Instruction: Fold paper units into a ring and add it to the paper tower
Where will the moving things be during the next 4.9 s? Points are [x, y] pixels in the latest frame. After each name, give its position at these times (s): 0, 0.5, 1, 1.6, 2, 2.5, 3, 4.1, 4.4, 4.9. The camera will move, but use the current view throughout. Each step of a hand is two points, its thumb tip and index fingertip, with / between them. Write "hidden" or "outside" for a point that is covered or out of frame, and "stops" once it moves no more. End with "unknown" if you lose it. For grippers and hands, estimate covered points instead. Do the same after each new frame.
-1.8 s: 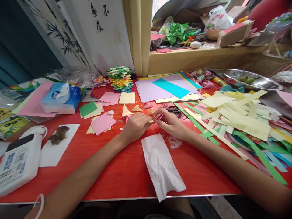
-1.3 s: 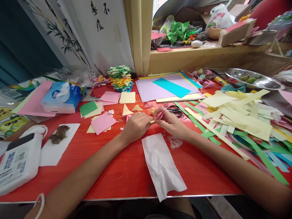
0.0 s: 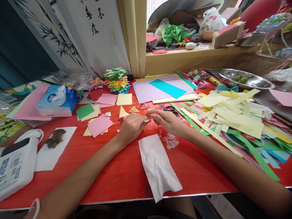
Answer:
joined yellow and pink paper units: [147, 120] [147, 116] [146, 116] hidden hidden hidden hidden hidden [146, 117] [140, 120]
left hand: [150, 122]/[148, 121] [151, 122]/[150, 113] [148, 120]/[147, 116] [149, 120]/[148, 120] [147, 118]/[145, 116] [146, 117]/[145, 116] [147, 118]/[145, 118] [148, 119]/[148, 120] [147, 119]/[148, 120] [140, 111]/[143, 113]
right hand: [152, 114]/[150, 122] [160, 105]/[157, 115] [155, 111]/[154, 121] [153, 113]/[145, 112] [153, 113]/[145, 113] [154, 113]/[145, 111] [153, 113]/[145, 110] [153, 117]/[148, 119] [151, 117]/[150, 119] [154, 114]/[152, 119]

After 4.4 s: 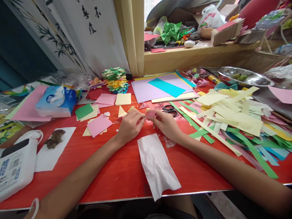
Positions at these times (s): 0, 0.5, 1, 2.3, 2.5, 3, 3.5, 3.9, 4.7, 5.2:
joined yellow and pink paper units: [144, 116] [138, 120] [141, 118] [142, 113] stops
left hand: [146, 118]/[146, 119] [138, 111]/[142, 113] [141, 119]/[146, 114] [144, 114]/[142, 114] [144, 114]/[142, 114] [143, 113]/[144, 112] [143, 114]/[145, 111] [144, 114]/[146, 112] stops
right hand: [149, 117]/[148, 118] [152, 113]/[151, 118] [153, 111]/[152, 117] [153, 110]/[156, 117] [152, 112]/[154, 119] [154, 113]/[149, 114] stops

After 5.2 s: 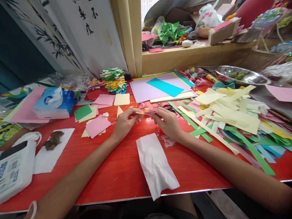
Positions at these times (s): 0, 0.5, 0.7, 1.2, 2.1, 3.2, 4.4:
joined yellow and pink paper units: [140, 113] [139, 112] [139, 113] [141, 113] [141, 115] [140, 119] [142, 119]
right hand: [152, 114]/[147, 115] [152, 114]/[147, 114] [152, 114]/[147, 114] [152, 114]/[149, 116] [148, 115]/[151, 117] [148, 113]/[150, 123] [148, 113]/[151, 124]

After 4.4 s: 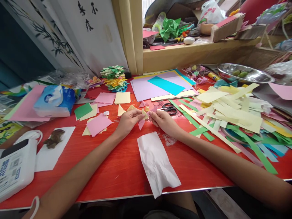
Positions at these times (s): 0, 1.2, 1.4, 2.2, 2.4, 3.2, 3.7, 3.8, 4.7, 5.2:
joined yellow and pink paper units: [143, 117] [143, 111] [142, 111] [141, 113] [142, 113] [143, 115] [140, 110] [140, 110] [142, 113] [141, 118]
left hand: [146, 115]/[147, 116] [139, 107]/[138, 104] [138, 106]/[141, 108] [141, 111]/[134, 109] [142, 112]/[140, 106] [144, 114]/[148, 111] [142, 112]/[139, 100] [143, 113]/[143, 109] [143, 112]/[143, 110] [147, 116]/[145, 119]
right hand: [149, 111]/[152, 122] [156, 107]/[153, 108] [153, 111]/[150, 110] [147, 113]/[149, 119] [148, 112]/[150, 119] [148, 115]/[150, 121] [151, 109]/[149, 110] [152, 107]/[150, 108] [151, 110]/[150, 113] [148, 115]/[150, 120]

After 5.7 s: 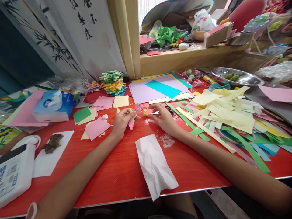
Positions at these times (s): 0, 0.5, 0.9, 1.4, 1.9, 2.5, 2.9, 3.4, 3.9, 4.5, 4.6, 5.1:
pink folded paper unit: [138, 109] [139, 110] [140, 111] [141, 111] [142, 112] [138, 113] [139, 113] [139, 113] [139, 114] [140, 115] stops
joined yellow and pink paper units: [133, 118] [134, 117] [136, 119] [136, 120] [136, 120] [135, 122] [137, 122] [136, 122] [136, 122] [137, 123] [138, 124] [138, 126]
yellow folded paper unit: [146, 113] [145, 112] [149, 112] [149, 112] [148, 111] [152, 112] [151, 113] [152, 113] stops
left hand: [137, 112]/[135, 115] [138, 113]/[136, 113] [140, 116]/[138, 108] [141, 117]/[139, 110] [142, 117]/[141, 112] [140, 114]/[139, 113] [142, 116]/[139, 115] [141, 115]/[140, 115] [142, 115]/[139, 115] [143, 116]/[142, 116] [143, 117]/[143, 117] [144, 118]/[145, 116]
right hand: [151, 114]/[148, 110] [150, 117]/[145, 116] [151, 113]/[147, 107] [150, 112]/[150, 115] [150, 111]/[149, 114] [150, 112]/[151, 111] [147, 116]/[148, 115] [149, 116]/[148, 116] [149, 116]/[148, 117] [148, 116]/[149, 117] [149, 114]/[148, 115] [147, 115]/[150, 113]

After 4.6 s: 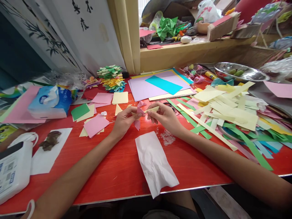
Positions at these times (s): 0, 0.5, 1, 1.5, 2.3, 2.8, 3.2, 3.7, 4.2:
yellow folded paper unit: [153, 109] [154, 110] [154, 110] [154, 112] [151, 115] [153, 112] [153, 113] stops

